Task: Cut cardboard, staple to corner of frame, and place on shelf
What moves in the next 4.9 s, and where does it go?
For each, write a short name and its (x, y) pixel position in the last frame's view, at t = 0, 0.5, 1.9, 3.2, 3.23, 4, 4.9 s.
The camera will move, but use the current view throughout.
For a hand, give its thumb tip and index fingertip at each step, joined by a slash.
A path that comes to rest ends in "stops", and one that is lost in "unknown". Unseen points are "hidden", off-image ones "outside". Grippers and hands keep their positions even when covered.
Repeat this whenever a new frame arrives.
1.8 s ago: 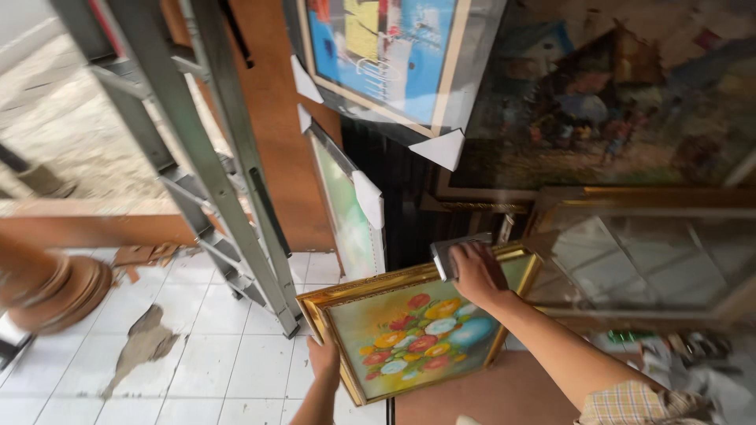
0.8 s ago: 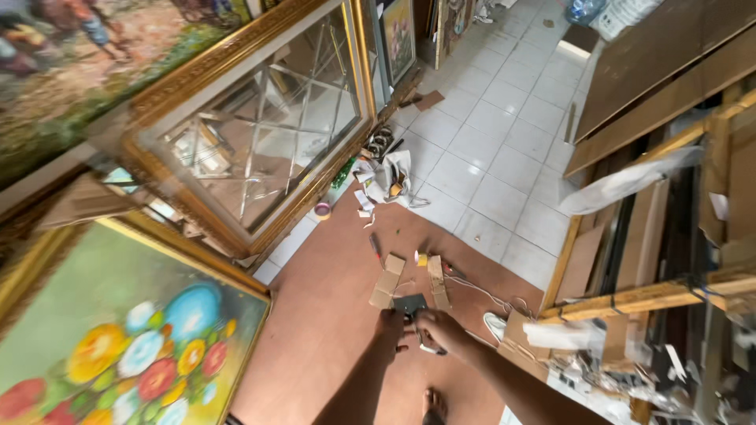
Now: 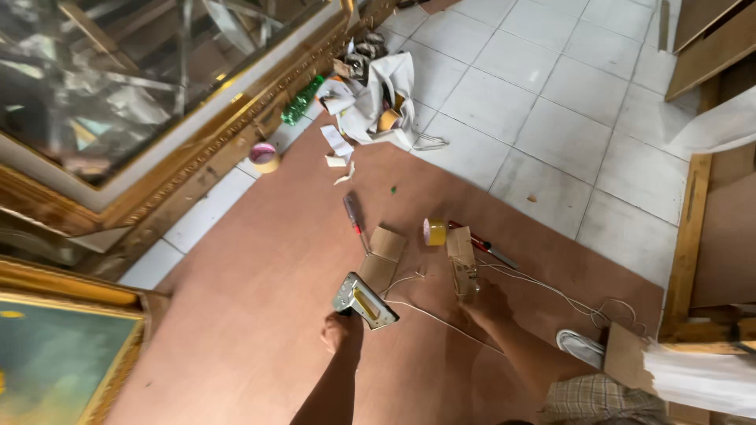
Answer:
metal staple gun: (364, 302) (383, 321) outside hidden hidden hidden hidden
left hand: (356, 320)/(350, 316) (367, 326)/(371, 327) outside unknown
right hand: (455, 308)/(472, 288) (457, 294)/(474, 271) unknown

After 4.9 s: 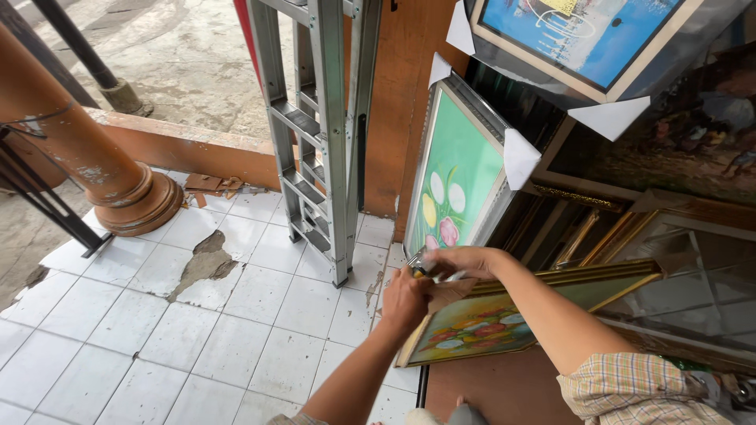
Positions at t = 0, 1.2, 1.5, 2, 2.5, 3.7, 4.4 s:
gold-framed flower painting: (514, 316) (571, 375) (575, 376) (500, 352) (486, 346) (531, 398) (518, 389)
metal staple gun: (419, 267) (515, 363) (512, 364) (430, 314) (425, 305) (449, 363) (451, 368)
folded cardboard strip: (446, 292) (468, 395) (468, 399) (421, 348) (415, 320) (448, 409) (447, 400)
left hand: (436, 303)/(436, 291) (451, 408)/(453, 402) (450, 406)/(451, 400) (413, 347)/(376, 363) (394, 293)/(404, 298) (395, 399)/(430, 401) (395, 389)/(396, 383)
right hand: (415, 268)/(422, 268) (488, 357)/(496, 373) (481, 369)/(498, 374) (448, 350)/(435, 316) (438, 340)/(433, 309) (445, 363)/(444, 372) (433, 384)/(456, 383)

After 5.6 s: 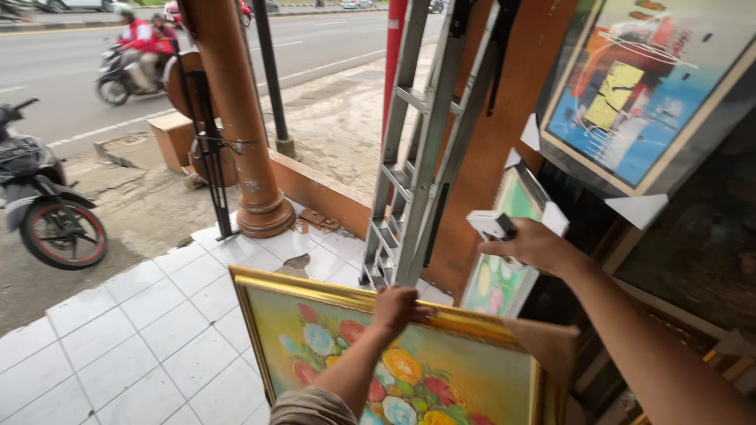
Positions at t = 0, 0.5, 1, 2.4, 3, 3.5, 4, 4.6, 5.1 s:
gold-framed flower painting: (396, 366) (330, 313) (370, 328) (411, 347) (424, 343) (414, 348) (424, 356) (446, 355) (463, 365)
metal staple gun: (491, 226) (324, 223) (363, 237) (392, 244) (527, 294) (564, 336) (564, 344) (605, 365) outside
left hand: (434, 312)/(421, 309) (491, 358)/(486, 348) (268, 205)/(236, 199) (433, 330)/(440, 313) (423, 199)/(404, 220) (509, 308)/(502, 311) (519, 319)/(514, 317) (511, 335)/(514, 301) outside
right hand: (476, 267)/(491, 261) (312, 256)/(333, 247) (363, 264)/(370, 252) (387, 273)/(392, 260) (500, 317)/(511, 301) (534, 339)/(548, 346) (543, 343)/(551, 363) (584, 365)/(590, 378) outside

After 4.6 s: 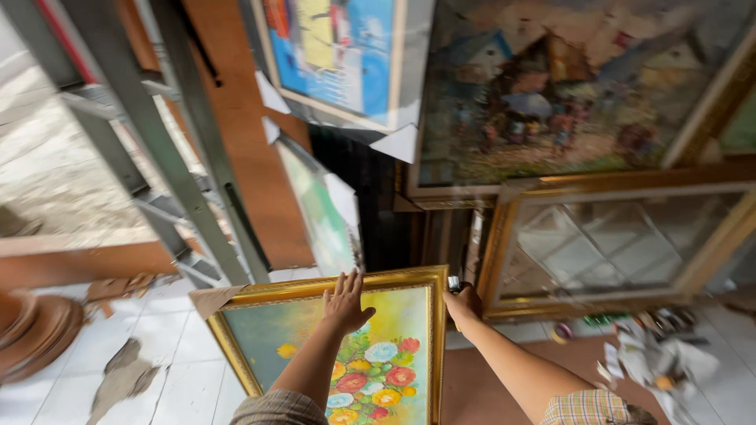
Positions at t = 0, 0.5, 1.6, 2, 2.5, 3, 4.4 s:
gold-framed flower painting: (337, 354) (364, 356) stops
metal staple gun: (455, 286) outside outside outside outside (575, 366) (506, 269)
folded cardboard strip: hidden outside outside outside outside (515, 354) (473, 262)
left hand: (376, 316)/(362, 278) outside/(509, 399) outside outside outside/(626, 418) (490, 360)/(478, 356) (488, 274)/(484, 272)
right hand: (442, 299)/(450, 303) outside outside outside outside (569, 343)/(572, 343) (491, 279)/(486, 275)

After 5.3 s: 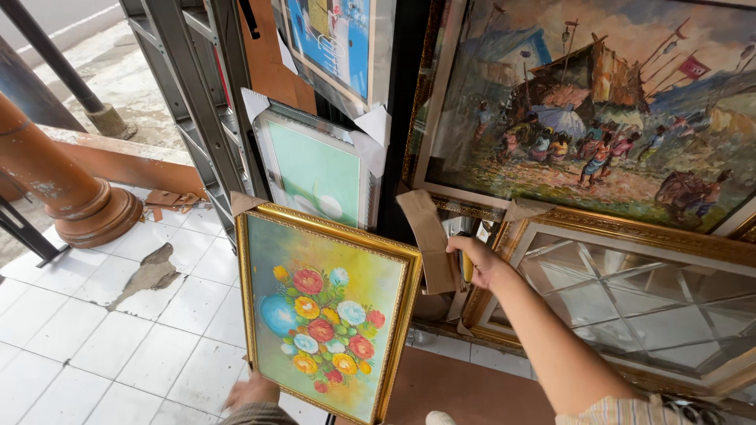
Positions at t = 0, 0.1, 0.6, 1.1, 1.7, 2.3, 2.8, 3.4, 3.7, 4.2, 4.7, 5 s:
gold-framed flower painting: (325, 313) (325, 313) (325, 313) (326, 295) (316, 302) (293, 337) (268, 375) (261, 379) (254, 385) (242, 392) (201, 404) outside
metal staple gun: (465, 257) (463, 261) (444, 285) (442, 278) (443, 304) (429, 374) (417, 404) (395, 412) (389, 398) (371, 415) outside outside
folded cardboard strip: (430, 241) (439, 247) (425, 279) (421, 268) (413, 270) (394, 322) (369, 365) (359, 377) (350, 381) (333, 412) outside outside
left hand: (264, 370)/(252, 378) (282, 373)/(270, 377) (359, 337)/(366, 340) (417, 277)/(396, 245) (410, 282)/(386, 248) (386, 334)/(359, 296) (366, 384)/(333, 347) (356, 395)/(330, 356) (349, 400)/(325, 364) outside/(334, 391) outside outside
right hand: (443, 261)/(446, 261) (444, 262)/(449, 268) (422, 297)/(430, 288) (429, 290)/(435, 277) (430, 308)/(441, 306) (411, 380)/(423, 370) (396, 408)/(418, 411) (367, 419)/(397, 407) (356, 413)/(388, 394) outside/(365, 416) outside outside

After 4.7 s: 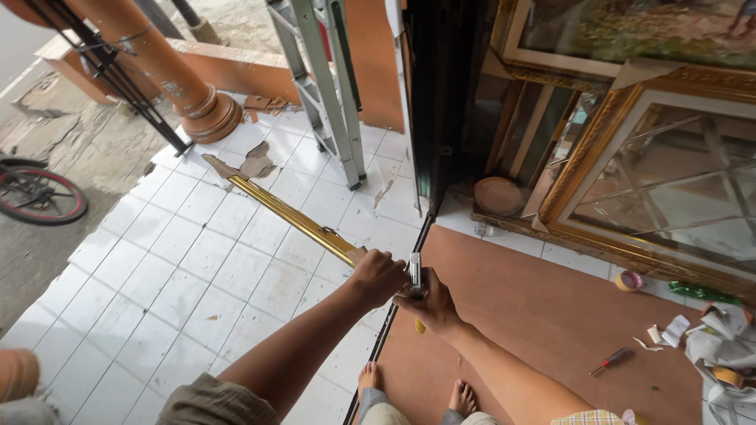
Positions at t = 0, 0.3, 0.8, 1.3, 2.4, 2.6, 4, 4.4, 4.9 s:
gold-framed flower painting: (307, 227) (290, 255) (292, 288) (307, 282) (308, 247) (312, 250) (330, 221) (331, 218) (327, 236)
metal staple gun: (416, 277) (399, 294) (400, 329) (420, 334) (429, 259) (445, 245) (458, 203) (459, 203) (461, 228)
folded cardboard strip: (380, 267) (368, 287) (363, 329) (373, 336) (420, 279) (418, 258) (431, 212) (425, 207) (422, 242)
left hand: (389, 295)/(397, 288) (370, 323)/(375, 315) (345, 349)/(350, 349) (358, 353)/(364, 358) (416, 279)/(422, 278) (420, 269)/(413, 229) (417, 191)/(412, 193) (429, 224)/(425, 204) (406, 251)/(415, 236)
right hand: (394, 304)/(416, 288) (381, 328)/(400, 302) (391, 322)/(395, 339) (387, 312)/(409, 344) (417, 301)/(421, 269) (420, 269)/(438, 255) (425, 207)/(443, 221) (428, 207)/(449, 219) (469, 244)/(462, 234)

